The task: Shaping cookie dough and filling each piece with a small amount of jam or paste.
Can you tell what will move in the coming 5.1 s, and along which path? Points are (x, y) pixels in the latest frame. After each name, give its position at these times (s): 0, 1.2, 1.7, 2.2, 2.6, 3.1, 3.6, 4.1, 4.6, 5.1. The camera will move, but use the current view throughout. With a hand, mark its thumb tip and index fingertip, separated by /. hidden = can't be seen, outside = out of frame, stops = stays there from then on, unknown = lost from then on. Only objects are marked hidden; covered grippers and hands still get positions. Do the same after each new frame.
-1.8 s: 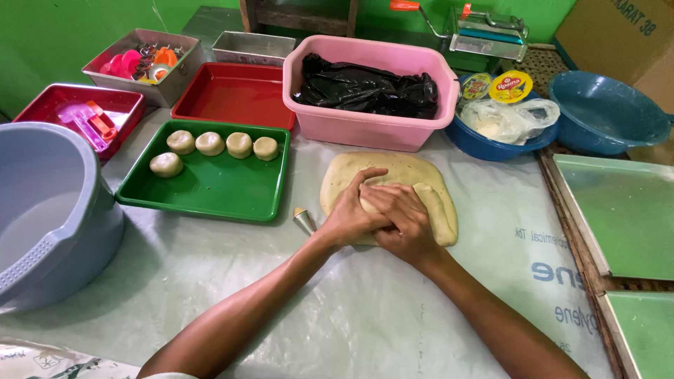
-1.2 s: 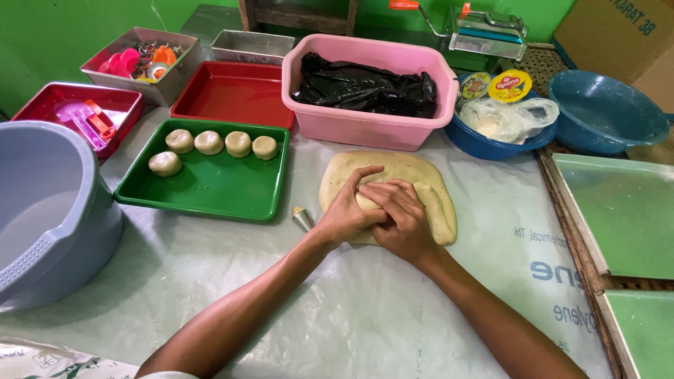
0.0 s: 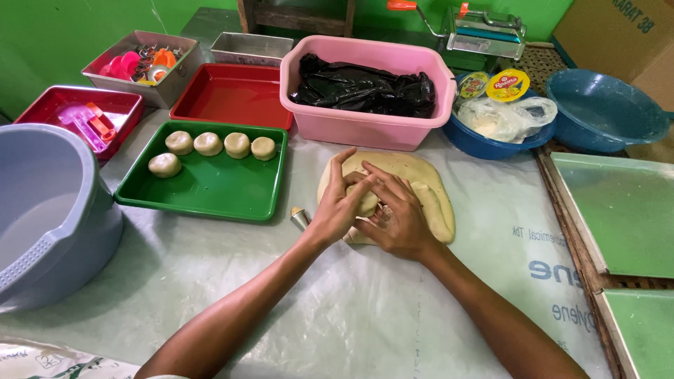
small round dough ball: (364, 201) (382, 207) (384, 205) (381, 213) (381, 214) (378, 211) (380, 211) (381, 213) (376, 188) (325, 141)
left hand: (373, 180)/(356, 149) (389, 217)/(377, 166) (392, 221)/(376, 165) (386, 206)/(374, 171) (386, 200)/(373, 173) (381, 198)/(369, 168) (392, 223)/(374, 168) (384, 210)/(372, 176) (379, 185)/(358, 158) (332, 226)/(324, 201)
right hand: (351, 222)/(356, 180) (363, 215)/(363, 197) (364, 212)/(368, 197) (356, 219)/(359, 196) (354, 219)/(358, 200) (353, 217)/(360, 198) (360, 214)/(359, 202) (352, 216)/(363, 205) (363, 197)/(370, 166) (321, 149)/(314, 129)

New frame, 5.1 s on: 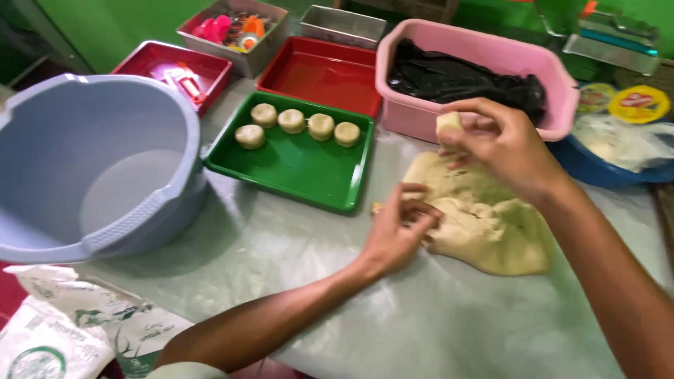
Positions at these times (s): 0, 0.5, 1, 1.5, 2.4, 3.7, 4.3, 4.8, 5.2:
small round dough ball: (450, 128) (277, 134) (268, 131) (272, 131) (316, 134) stops
left hand: (436, 218)/(426, 191) (455, 287)/(464, 266) (452, 294)/(454, 279) (450, 302)/(445, 286) (462, 166)/(465, 156) (460, 172)/(455, 171) (462, 173)/(458, 177) (463, 175)/(460, 176) (465, 175)/(464, 179)
right hand: (447, 136)/(439, 114) (273, 144)/(274, 137) (263, 142)/(266, 118) (268, 136)/(282, 122) (451, 226)/(457, 189) (446, 222)/(455, 196) (447, 215)/(455, 205) (452, 200)/(463, 209) (466, 186)/(487, 218)

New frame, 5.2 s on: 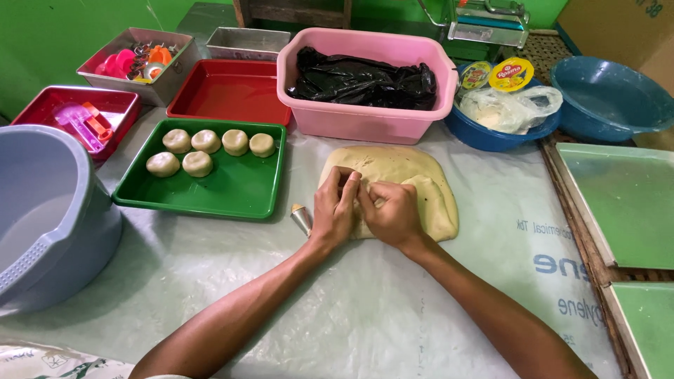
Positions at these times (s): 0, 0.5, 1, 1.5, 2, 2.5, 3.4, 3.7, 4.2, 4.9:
small speckled dough piece: (379, 201) (374, 211) (375, 216) (394, 194) (398, 179) (351, 200) (344, 209) (364, 198) (411, 196) (378, 192)
left hand: (355, 175)/(359, 178) (348, 172)/(360, 179) (349, 172)/(361, 181) (349, 173)/(362, 183) (354, 173)/(365, 174) (365, 172)/(370, 180) (340, 166)/(359, 210) (335, 168)/(374, 171) (335, 174)/(363, 168) (338, 166)/(356, 164)
right hand: (353, 185)/(378, 211) (363, 202)/(371, 204) (359, 206)/(373, 213) (374, 180)/(382, 204) (413, 173)/(400, 152) (340, 210)/(341, 179) (369, 205)/(364, 176) (348, 224)/(359, 176) (389, 180)/(396, 206) (374, 194)/(360, 174)

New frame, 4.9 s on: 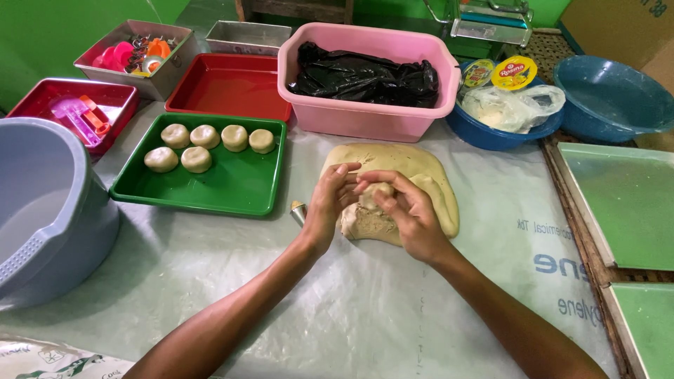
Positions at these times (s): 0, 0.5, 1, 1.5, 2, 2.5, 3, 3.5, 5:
small speckled dough piece: (381, 191) (361, 211) (355, 205) (344, 215) (345, 215) (381, 209) (418, 203) (382, 201) (358, 206)
left hand: (341, 164)/(359, 163) (368, 179)/(379, 205) (367, 194)/(374, 186) (354, 171)/(367, 215) (348, 170)/(359, 225) (339, 173)/(389, 186) (341, 168)/(372, 180) (350, 166)/(363, 166) (370, 204)/(376, 184)
right hand: (377, 193)/(363, 172) (362, 194)/(347, 182) (391, 184)/(380, 164) (389, 185)/(372, 180) (387, 192)/(371, 178) (372, 205)/(364, 192) (393, 178)/(404, 218) (377, 194)/(368, 167) (381, 186)/(372, 173)

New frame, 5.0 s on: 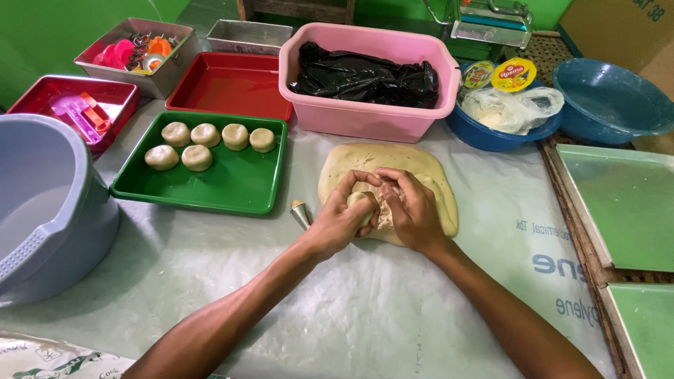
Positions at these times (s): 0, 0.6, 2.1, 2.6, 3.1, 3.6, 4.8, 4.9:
small speckled dough piece: (361, 204) (350, 205) (427, 196) (384, 195) (362, 201) (349, 204) (376, 200) (377, 203)
left hand: (373, 203)/(379, 183) (363, 170)/(355, 222) (346, 166)/(372, 168) (358, 168)/(373, 169) (391, 205)/(393, 198) (373, 178)/(368, 220) (376, 189)/(382, 179) (377, 191)/(381, 178)
right hand: (385, 185)/(376, 172) (387, 188)/(377, 179) (406, 169)/(405, 200) (376, 203)/(372, 174) (361, 215)/(371, 169) (370, 224)/(371, 177) (363, 219)/(374, 174) (360, 221)/(374, 173)

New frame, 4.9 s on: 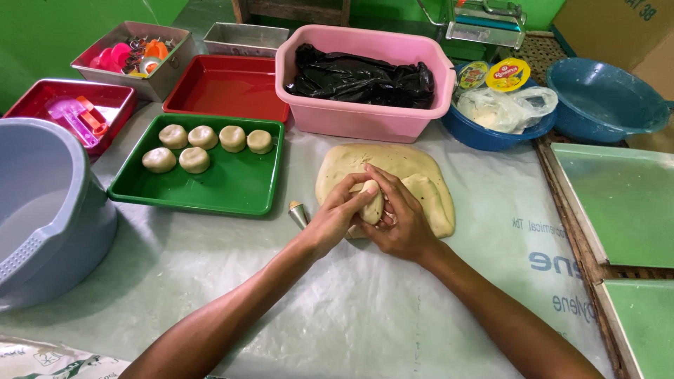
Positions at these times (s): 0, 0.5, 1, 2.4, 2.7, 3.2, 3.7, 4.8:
small speckled dough piece: (371, 201) (372, 198) (375, 197) (369, 200) (368, 200) (369, 196) (375, 205) (389, 206)
left hand: (371, 189)/(375, 176) (392, 218)/(367, 190) (387, 204)/(382, 195) (374, 196)/(374, 202) (371, 197)/(371, 203) (386, 209)/(372, 181) (381, 221)/(371, 188) (379, 201)/(358, 166)
right hand: (355, 219)/(367, 171) (379, 199)/(371, 185) (370, 209)/(367, 179) (361, 214)/(367, 168) (366, 219)/(378, 162) (367, 202)/(373, 187) (361, 222)/(361, 182) (365, 208)/(374, 193)

